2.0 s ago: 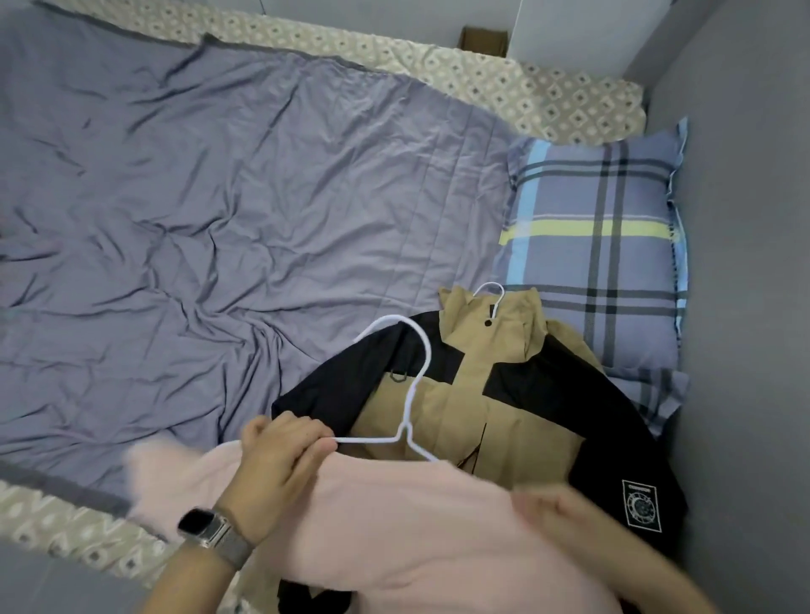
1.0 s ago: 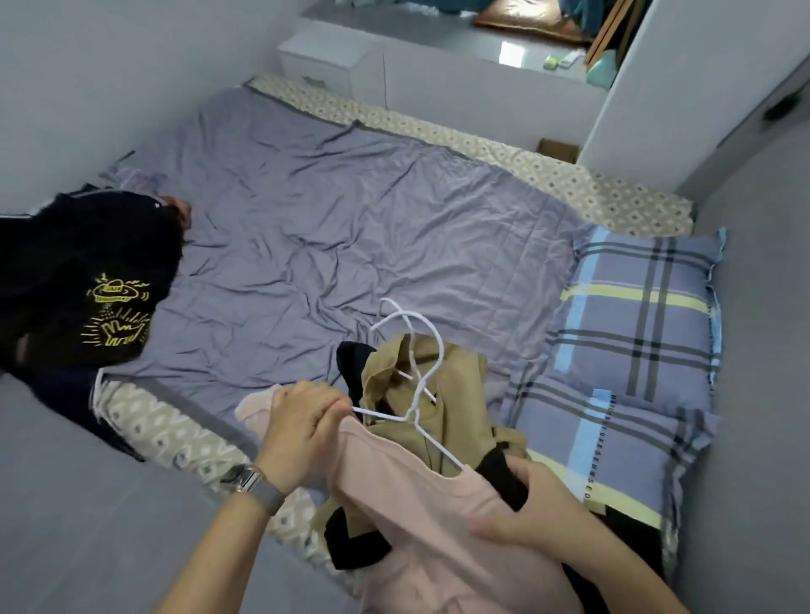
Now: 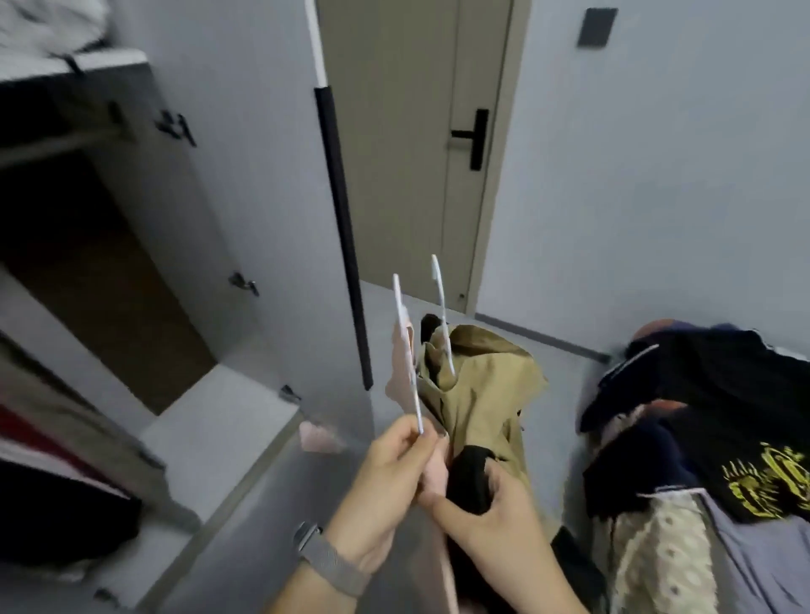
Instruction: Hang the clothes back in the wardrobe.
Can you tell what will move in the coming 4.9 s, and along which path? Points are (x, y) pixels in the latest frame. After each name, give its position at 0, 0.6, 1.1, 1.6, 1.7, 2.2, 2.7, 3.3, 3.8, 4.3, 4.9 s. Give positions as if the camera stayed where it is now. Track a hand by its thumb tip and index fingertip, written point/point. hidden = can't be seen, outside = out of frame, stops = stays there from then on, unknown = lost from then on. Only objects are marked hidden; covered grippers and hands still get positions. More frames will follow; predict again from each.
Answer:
pink top on white hanger: (424, 462) (143, 413) (21, 372) (39, 416) (31, 425) (12, 420) outside stops
tan and black jacket on hanger: (487, 424) (266, 378) (168, 325) (106, 339) (71, 345) (86, 418) (17, 420) stops
black shorts with yellow print on gray hanger: (740, 424) (740, 424) (740, 424) (740, 424) (740, 424) (740, 424) (740, 424) (740, 424) (740, 424) (740, 424) (756, 449)
left hand: (434, 431)/(444, 451) (61, 373)/(85, 369) outside outside outside outside (184, 261)/(193, 265) (525, 352)/(535, 351) (659, 335)/(665, 335) (787, 324)/(796, 326) (797, 354)/(805, 355)
right hand: (418, 492)/(431, 485) (292, 342)/(287, 353) (100, 280)/(98, 270) outside/(30, 260) outside outside (243, 285)/(239, 287) (596, 432)/(605, 437) (757, 445)/(759, 446) outside outside

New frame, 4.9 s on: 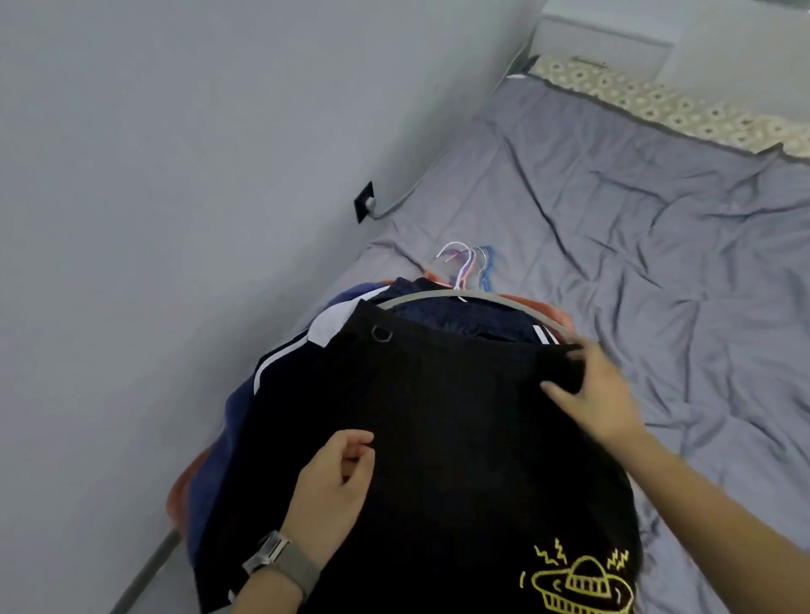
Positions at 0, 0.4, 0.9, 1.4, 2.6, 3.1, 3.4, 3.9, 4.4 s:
black shorts with yellow print on gray hanger: (462, 468) (459, 469) (457, 500) (445, 508) hidden hidden hidden hidden hidden
navy shorts on white hanger: (456, 319) (456, 319) (438, 352) (430, 367) hidden hidden hidden hidden hidden
left hand: (373, 453)/(379, 437) (384, 412)/(366, 368) (370, 412)/(347, 430) (362, 400)/(333, 422) unknown
right hand: (542, 391)/(568, 344) (536, 379)/(570, 412) (516, 347)/(527, 335) (517, 422)/(496, 418) unknown

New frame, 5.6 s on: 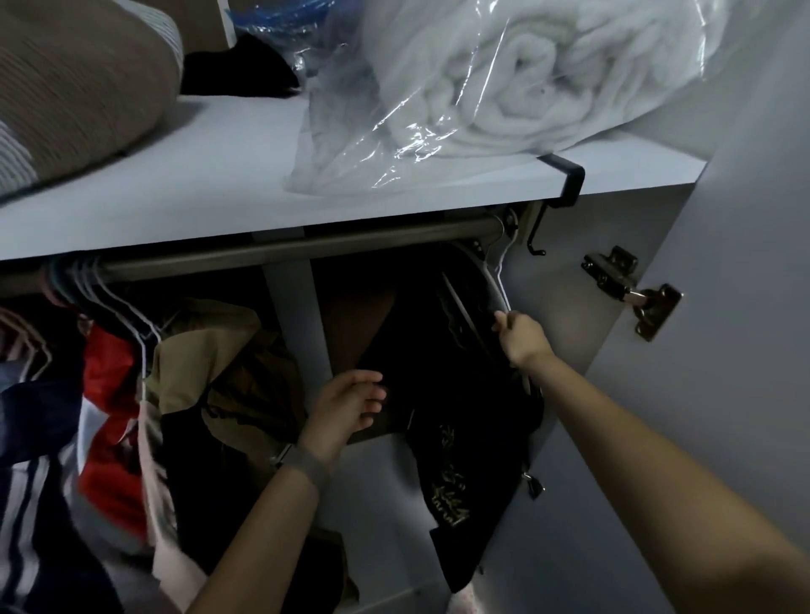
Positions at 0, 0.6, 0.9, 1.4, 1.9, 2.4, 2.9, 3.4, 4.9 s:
black shorts with yellow print on gray hanger: (462, 418) (490, 501) stops
left hand: (370, 383)/(383, 376) outside unknown
right hand: (498, 316)/(500, 333) outside unknown

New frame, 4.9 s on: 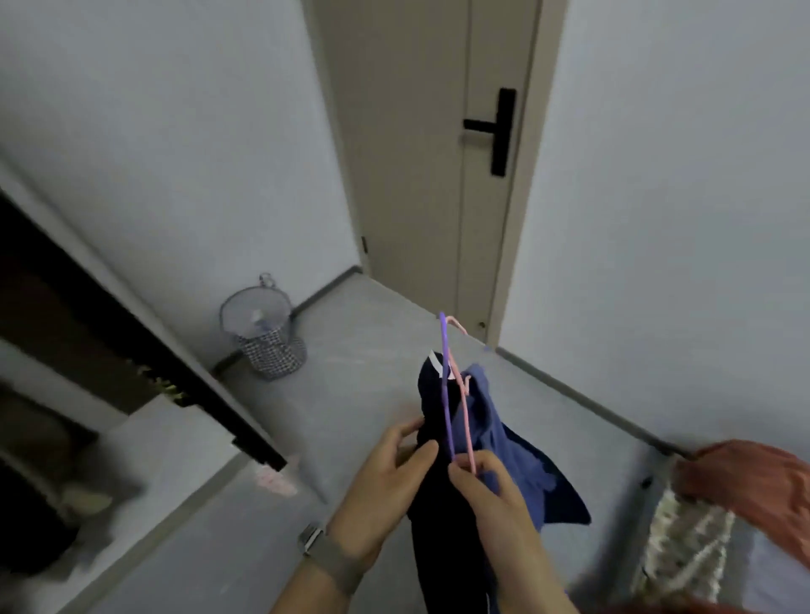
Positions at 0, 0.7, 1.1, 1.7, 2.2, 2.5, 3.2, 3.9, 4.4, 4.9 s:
navy white-striped track pants on purple hanger: (443, 506) (38, 580) outside outside (36, 374) (70, 340) (98, 326) stops
blue pants on pink hanger: (506, 456) (40, 502) (47, 427) (87, 300) (128, 336) stops
left hand: (435, 445)/(439, 424) outside outside outside outside outside outside outside (777, 529)/(796, 539) outside
right hand: (443, 473)/(443, 482) outside outside outside outside outside (19, 328)/(31, 324) outside outside outside

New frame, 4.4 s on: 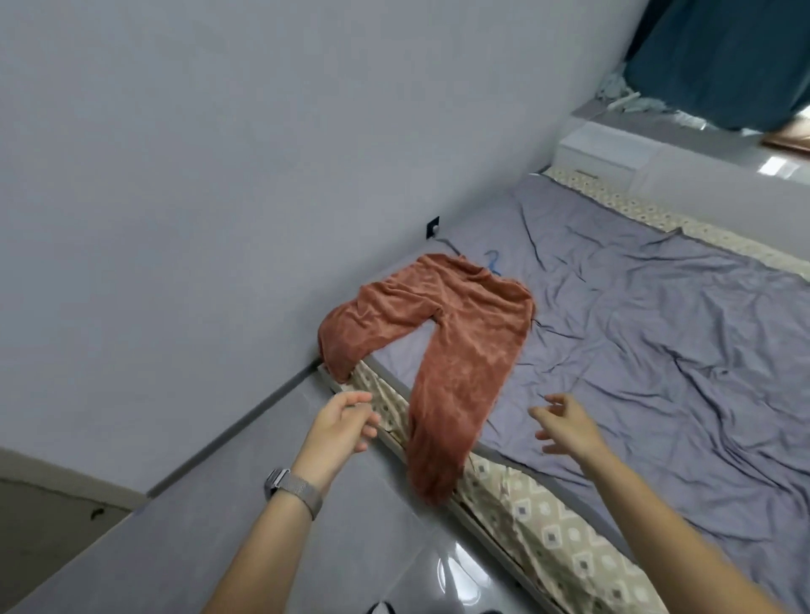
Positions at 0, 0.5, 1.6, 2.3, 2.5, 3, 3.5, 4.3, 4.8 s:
rust fleece pants on blue hanger: (456, 329) (456, 329) (397, 317) outside outside hidden hidden hidden hidden
left hand: (368, 403)/(375, 395) (418, 268)/(424, 264) (390, 289)/(399, 284) outside unknown
right hand: (528, 405)/(544, 397) (498, 320)/(515, 324) (400, 290)/(399, 293) outside unknown

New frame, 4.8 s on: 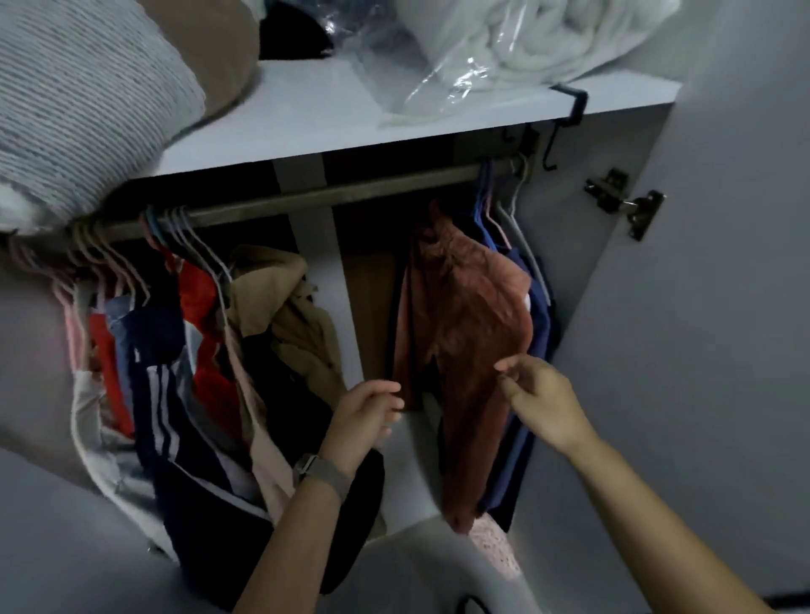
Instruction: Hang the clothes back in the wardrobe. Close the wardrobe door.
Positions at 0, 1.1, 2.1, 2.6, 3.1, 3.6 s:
gray wardrobe door with black handle: (721, 329) outside (492, 220) stops
plain gray wardrobe door: outside outside outside outside (99, 240) (75, 213)
left hand: (387, 394)/(401, 388) outside unknown
right hand: (503, 378)/(492, 368) outside (250, 487)/(234, 482) (249, 441)/(209, 409) (473, 279)/(475, 199) (484, 291)/(444, 231)

